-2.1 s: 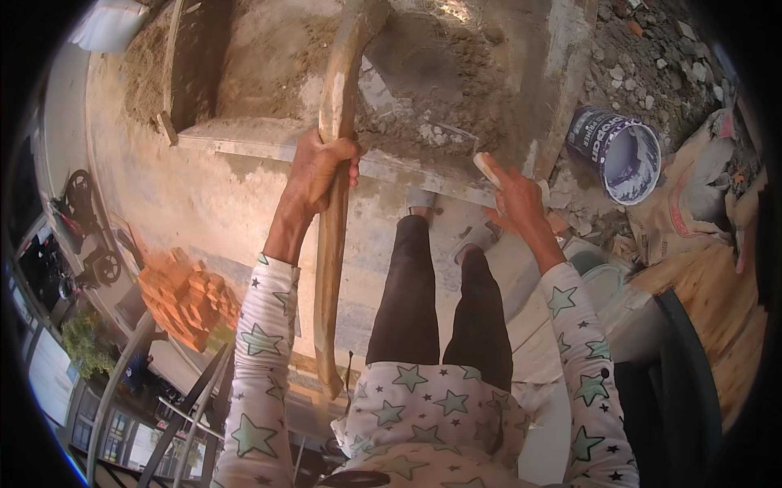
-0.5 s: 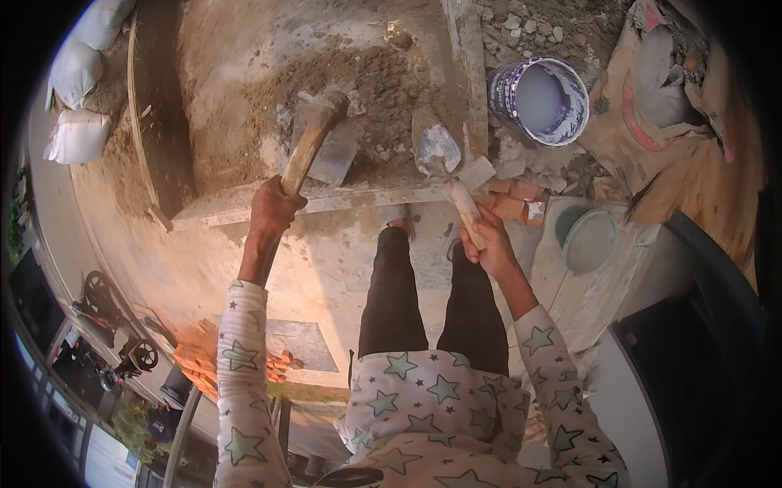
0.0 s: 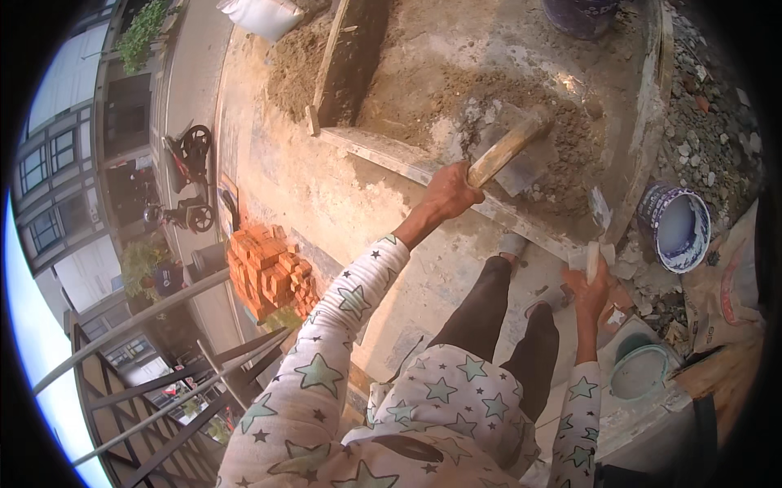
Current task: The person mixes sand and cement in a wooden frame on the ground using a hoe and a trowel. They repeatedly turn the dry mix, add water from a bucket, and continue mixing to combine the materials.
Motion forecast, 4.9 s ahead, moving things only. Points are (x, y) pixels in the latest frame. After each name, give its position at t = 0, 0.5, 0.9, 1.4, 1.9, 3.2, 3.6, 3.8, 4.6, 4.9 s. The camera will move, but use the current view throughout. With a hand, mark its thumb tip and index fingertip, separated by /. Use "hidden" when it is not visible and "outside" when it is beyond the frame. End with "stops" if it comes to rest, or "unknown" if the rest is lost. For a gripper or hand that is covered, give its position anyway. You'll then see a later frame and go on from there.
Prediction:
hoe with long wooden handle: (491, 162) (454, 194) (449, 201) (442, 198) (442, 199) (467, 239) (448, 235) (446, 231) (457, 260) (414, 247)
metal trowel with wooden handle: (598, 234) (590, 234) (589, 234) (578, 233) (574, 231) (613, 255) (620, 275) (613, 272) (607, 284) (630, 265)
left hand: (479, 195)/(471, 182) (468, 217)/(466, 215) (464, 222)/(461, 222) (456, 218)/(453, 214) (453, 224)/(453, 222) (465, 282)/(454, 270) (466, 261)/(457, 254) (470, 256)/(465, 253) (450, 229)/(448, 224) (417, 235)/(424, 228)
right hand: (583, 275)/(601, 252) (584, 272)/(593, 250) (585, 270)/(594, 249) (579, 273)/(585, 248) (578, 267)/(583, 244) (607, 298)/(612, 273) (613, 310)/(620, 288) (611, 308)/(614, 292) (605, 318)/(607, 308) (624, 316)/(627, 296)

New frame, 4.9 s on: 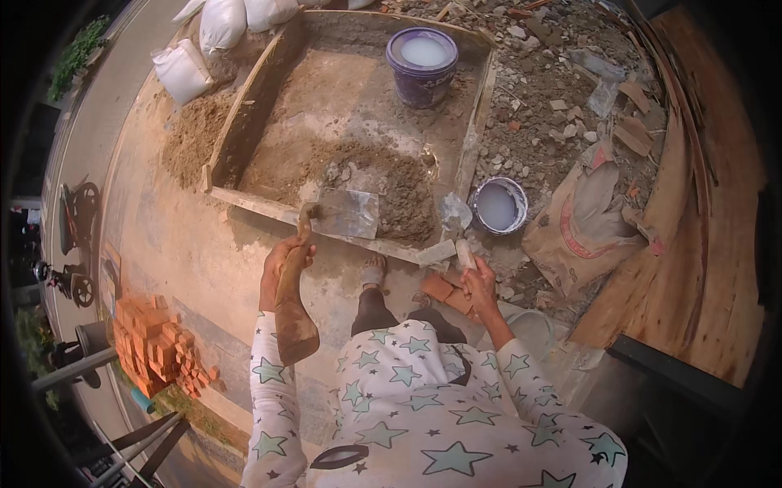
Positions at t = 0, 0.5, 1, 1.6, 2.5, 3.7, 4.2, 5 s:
hoe with long wooden handle: (297, 250) (296, 250) (297, 263) (318, 258) (321, 225) (269, 252) (269, 256) (278, 258)
metal trowel with wooden handle: (459, 232) (513, 235) (497, 224) stops
left hand: (300, 238)/(303, 237) (294, 245)/(295, 244) (302, 243)/(304, 243) (316, 233)/(316, 236) (328, 205)/(337, 206) (318, 367)/(321, 365) (294, 356)/(297, 353) (261, 342)/(260, 343)
right hand: (469, 269)/(467, 258) (505, 253)/(504, 251) (509, 228)/(505, 226) (467, 252)/(462, 233) (356, 249)/(344, 237) (333, 232)/(315, 220) (341, 238)/(323, 228) (341, 225)/(333, 219)

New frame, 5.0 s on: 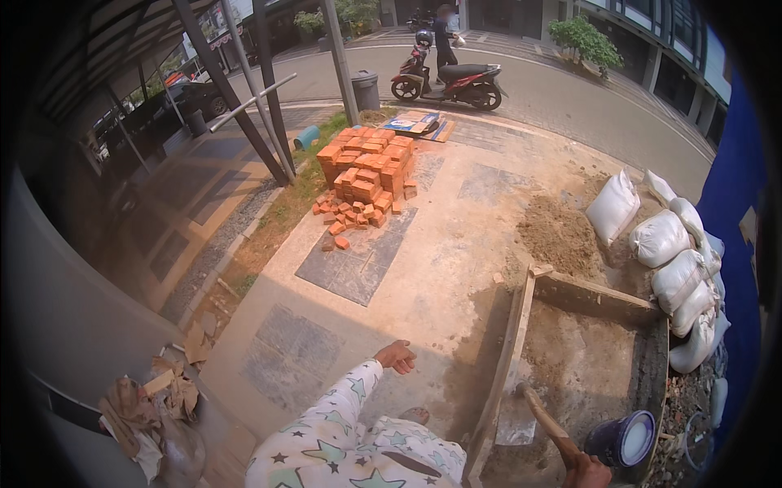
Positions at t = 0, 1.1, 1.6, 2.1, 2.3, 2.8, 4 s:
left hand: (417, 351)/(408, 342) (370, 400)/(370, 400) (384, 390)/(383, 388) (382, 394)/(382, 392) (379, 392)/(379, 389) (409, 351)/(405, 334) (372, 402)/(371, 402)

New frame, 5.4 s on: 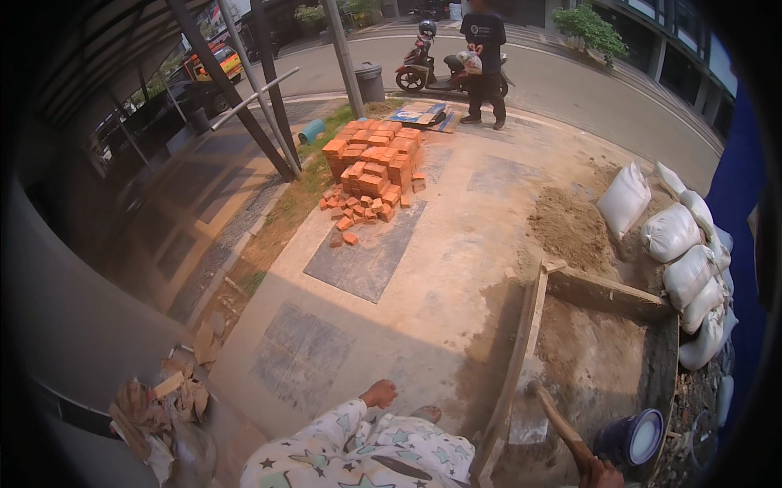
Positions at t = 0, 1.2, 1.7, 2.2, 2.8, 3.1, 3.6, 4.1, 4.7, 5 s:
left hand: (396, 394)/(395, 395) (396, 396)/(398, 393) (474, 355)/(480, 341) (534, 368)/(540, 355) (373, 395)/(371, 394) (395, 395)/(393, 393) (401, 384)/(401, 385) (393, 395)/(393, 393) stops

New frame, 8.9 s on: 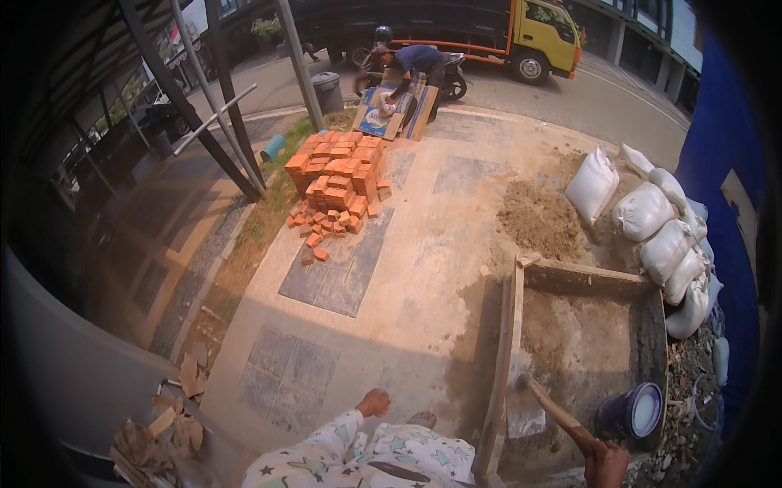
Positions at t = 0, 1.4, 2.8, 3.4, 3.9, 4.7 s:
hoe with long wooden handle: (555, 410) (562, 407) (554, 416) (571, 413) stops
left hand: (388, 399)/(387, 402) (366, 398)/(366, 398) (356, 458)/(352, 454) (302, 445)/(308, 450) (241, 446)/(246, 453) (189, 440)/(196, 446)
right hand: (594, 455)/(596, 448) (597, 442)/(597, 442) (626, 427)/(629, 417) (615, 442)/(616, 438) stops

